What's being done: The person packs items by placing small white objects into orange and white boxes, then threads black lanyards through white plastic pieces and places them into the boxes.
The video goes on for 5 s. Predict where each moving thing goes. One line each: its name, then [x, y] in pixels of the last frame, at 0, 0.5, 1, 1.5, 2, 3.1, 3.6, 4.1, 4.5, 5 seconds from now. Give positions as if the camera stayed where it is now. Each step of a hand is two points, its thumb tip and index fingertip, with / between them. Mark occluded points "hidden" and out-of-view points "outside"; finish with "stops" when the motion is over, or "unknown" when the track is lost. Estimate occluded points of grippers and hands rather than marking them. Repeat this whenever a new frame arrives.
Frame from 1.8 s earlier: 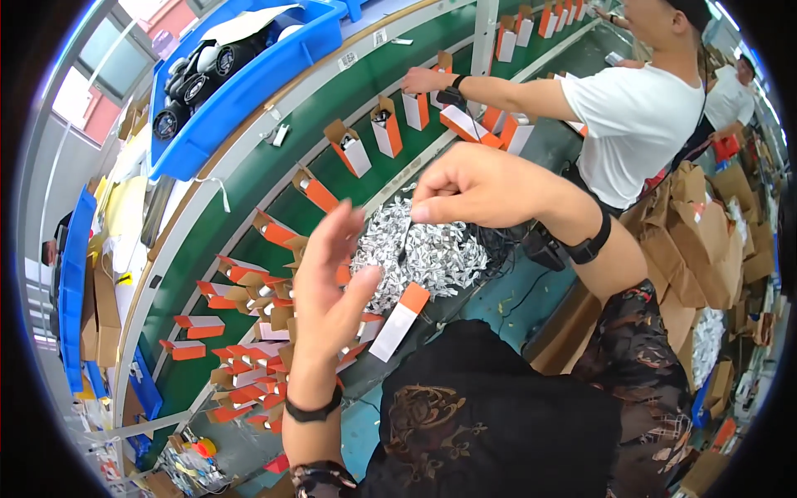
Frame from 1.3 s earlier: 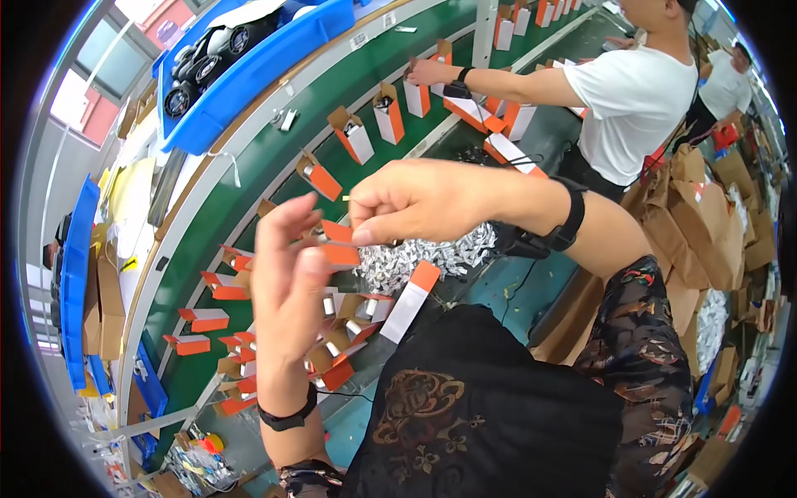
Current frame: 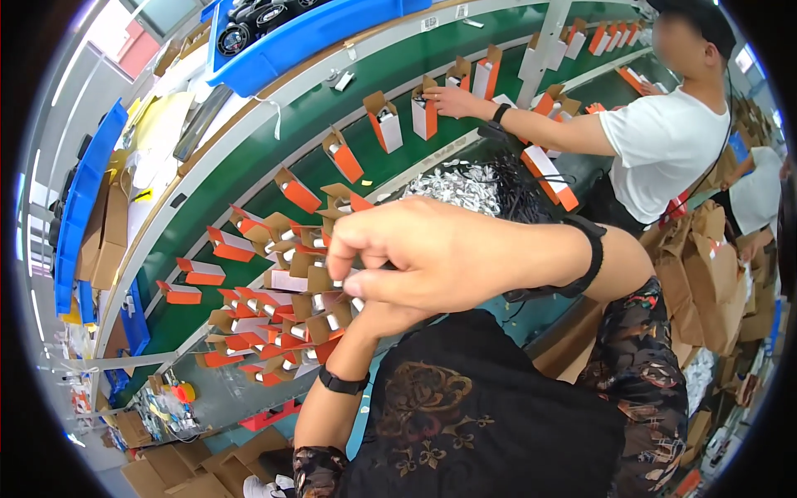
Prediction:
black lanyard: hidden [413, 285] [343, 299] hidden hidden [226, 341] [197, 332] [187, 321] [186, 334] [187, 353]
small coiled white cable: hidden hidden hidden [354, 289] hidden [218, 336] [196, 328] [176, 321] [182, 282] [155, 312]
left hand: [442, 292]/[435, 259] [365, 300]/[375, 309] [336, 313]/[335, 307] [344, 296]/[318, 265] [358, 312]/[352, 288] [240, 358]/[236, 355] [204, 342]/[209, 342] [194, 335]/[200, 329] [207, 392]/[207, 389] [219, 398]/[222, 395]
right hand: [360, 279]/[355, 267] [451, 237]/[455, 247] [457, 233]/[463, 231] [367, 302]/[356, 282] [364, 311]/[357, 302] [233, 334]/[225, 331] [193, 319]/[190, 320] [178, 322]/[174, 318] [191, 282]/[186, 280] [160, 311]/[162, 309]

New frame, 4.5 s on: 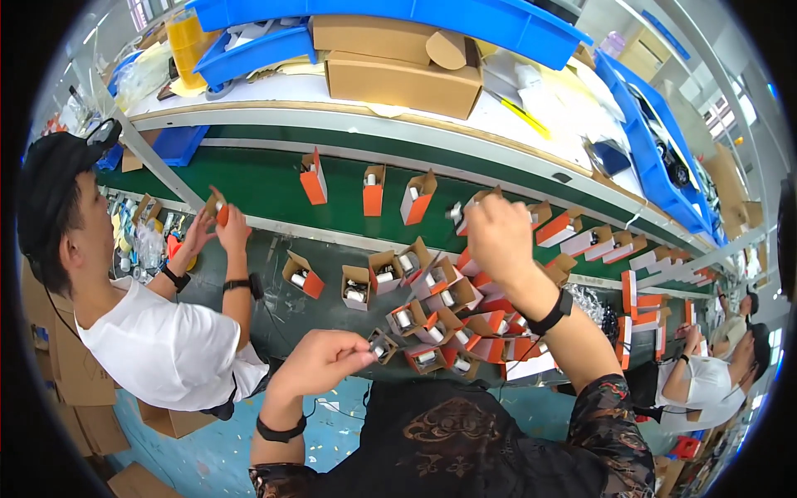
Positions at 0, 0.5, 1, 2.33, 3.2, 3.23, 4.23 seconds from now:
black lanyard: [425, 271] [438, 301] [391, 289] hidden hidden hidden hidden
small coiled white cable: [455, 213] [436, 218] hidden hidden hidden hidden hidden
left hand: [360, 346]/[355, 338] [415, 374]/[416, 370] [381, 308]/[379, 297] [337, 175]/[336, 166] [320, 141]/[318, 131] [320, 142]/[316, 131] [341, 173]/[338, 175]
right hand: [471, 227]/[471, 220] [460, 229]/[464, 230] [413, 261]/[413, 256] [426, 272]/[424, 251] [545, 334]/[550, 320] [546, 334]/[550, 319] [544, 361]/[546, 343]

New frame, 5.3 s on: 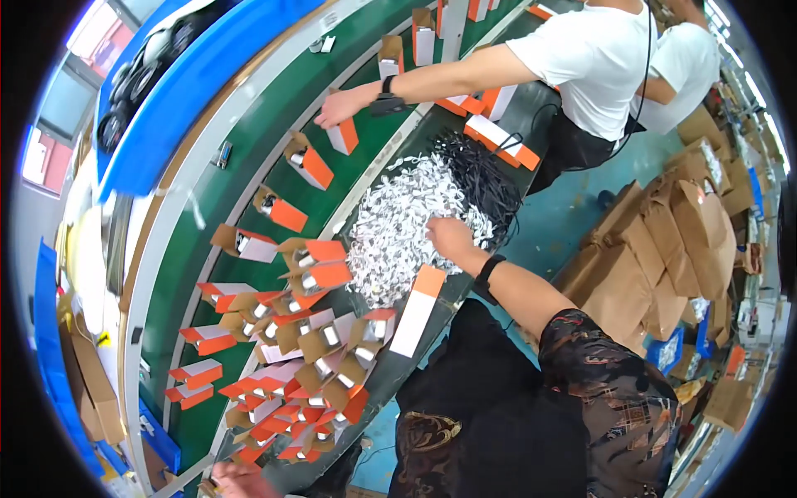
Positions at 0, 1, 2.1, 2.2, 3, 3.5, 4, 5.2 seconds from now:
black lanyard: hidden hidden [490, 192] [492, 188] [416, 338] [353, 399] [313, 432] [267, 487]
small coiled white cable: hidden [372, 318] hidden hidden hidden hidden [299, 432] [253, 481]
left hand: [224, 479]/[219, 462] [374, 331]/[372, 332] [484, 272]/[484, 259] [474, 273]/[476, 262] [378, 369]/[389, 363] [382, 377]/[386, 367] [311, 445]/[286, 427] [274, 487]/[273, 493]
right hand: [428, 236]/[432, 230] [445, 178]/[452, 183] [649, 86]/[621, 111] [642, 80]/[622, 105] [452, 327]/[438, 342] [343, 292]/[361, 332] [287, 422]/[286, 424] [276, 485]/[274, 482]

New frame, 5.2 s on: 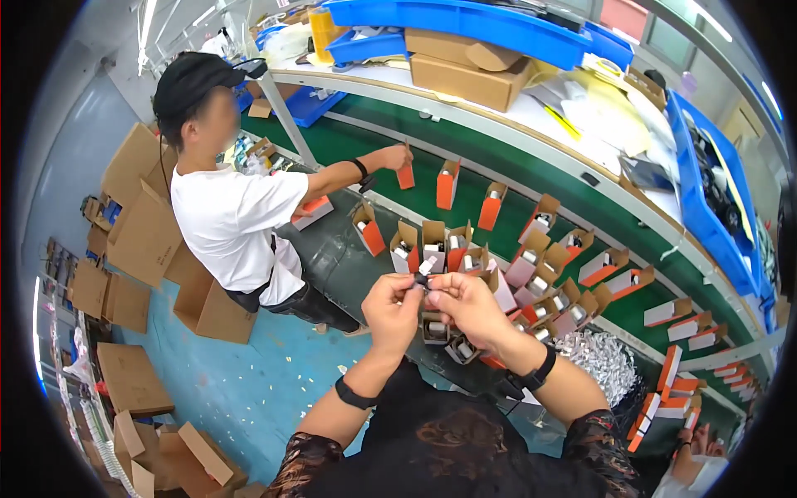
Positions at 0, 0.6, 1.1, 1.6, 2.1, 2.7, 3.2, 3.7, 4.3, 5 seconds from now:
black lanyard: [421, 281] [397, 265] [403, 222] [417, 143] hidden hidden hidden hidden hidden hidden
small coiled white cable: [427, 265] [410, 264] [407, 211] [417, 151] hidden hidden hidden hidden hidden hidden
black lanyard: hidden hidden hidden hidden hidden [648, 423] [648, 423] [657, 400] [678, 418] [547, 364]
left hand: [420, 288]/[415, 287] [398, 273]/[400, 252] [400, 228]/[399, 218] [417, 146]/[415, 146] [431, 172]/[430, 166] [422, 161]/[419, 163] [402, 162]/[393, 161] [510, 253]/[508, 240] [625, 409]/[642, 392] [539, 360]/[531, 364]
right hand: [432, 295]/[431, 292] [403, 256]/[403, 257] [414, 221]/[413, 219] [457, 297]/[468, 288] [508, 424]/[519, 423] [515, 433]/[521, 432] [634, 421]/[627, 423] [656, 402]/[652, 401] [671, 417]/[664, 413] [588, 394]/[590, 390]

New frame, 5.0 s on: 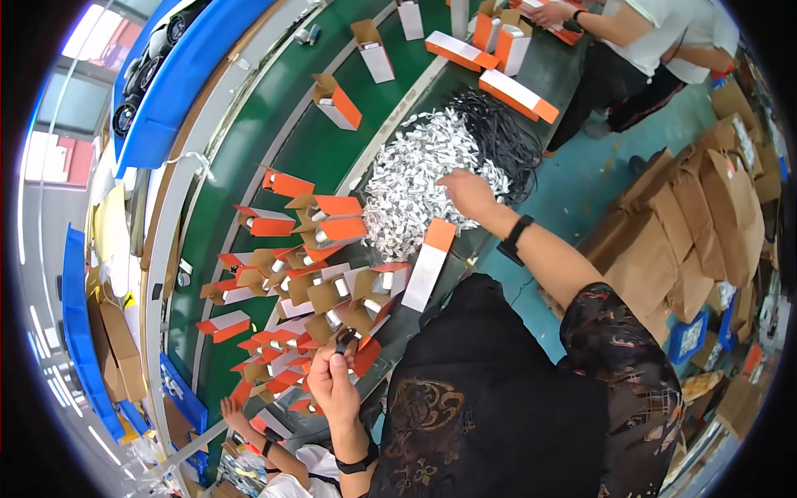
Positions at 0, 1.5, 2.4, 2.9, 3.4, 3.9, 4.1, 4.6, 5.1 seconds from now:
black lanyard: [345, 340] hidden [318, 380] [245, 416] [198, 387] hidden hidden hidden hidden
small coiled white cable: hidden hidden [301, 337] [257, 403] [208, 376] hidden hidden hidden hidden
left hand: [336, 354]/[345, 356] [352, 321]/[356, 313] [332, 361]/[331, 349] [279, 413]/[253, 413] [210, 378]/[203, 376] [219, 335]/[219, 336] [219, 341]/[215, 337] [196, 359]/[196, 355] [243, 407]/[236, 393]
right hand: [450, 195]/[446, 190] [369, 311]/[359, 308] [314, 335]/[318, 332] [263, 392]/[261, 387] [239, 409]/[217, 395] [349, 383]/[337, 370] [366, 387]/[358, 375] [461, 280]/[464, 273] [485, 140]/[490, 132]

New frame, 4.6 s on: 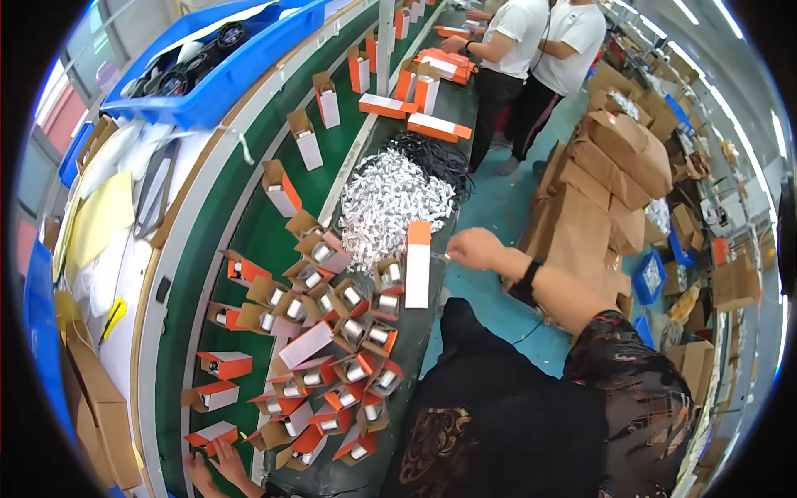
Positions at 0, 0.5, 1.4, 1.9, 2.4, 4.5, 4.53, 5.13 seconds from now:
black lanyard: hidden hidden [455, 181] [454, 103] hidden [402, 282] [403, 274] [411, 275]
small coiled white cable: hidden hidden hidden hidden hidden [398, 261] [398, 268] [377, 266]
left hand: [189, 454]/[186, 450] [294, 438]/[275, 431] [420, 288]/[404, 280] [415, 260]/[399, 252] [476, 185]/[470, 177] [391, 291]/[412, 292] [391, 290]/[412, 292] [402, 285]/[393, 271]
right hand: [454, 258]/[452, 254] [426, 166]/[427, 160] [456, 183]/[457, 181] [447, 104]/[448, 108] [434, 145]/[430, 134] [411, 260]/[402, 253] [414, 264]/[403, 256] [393, 256]/[388, 257]

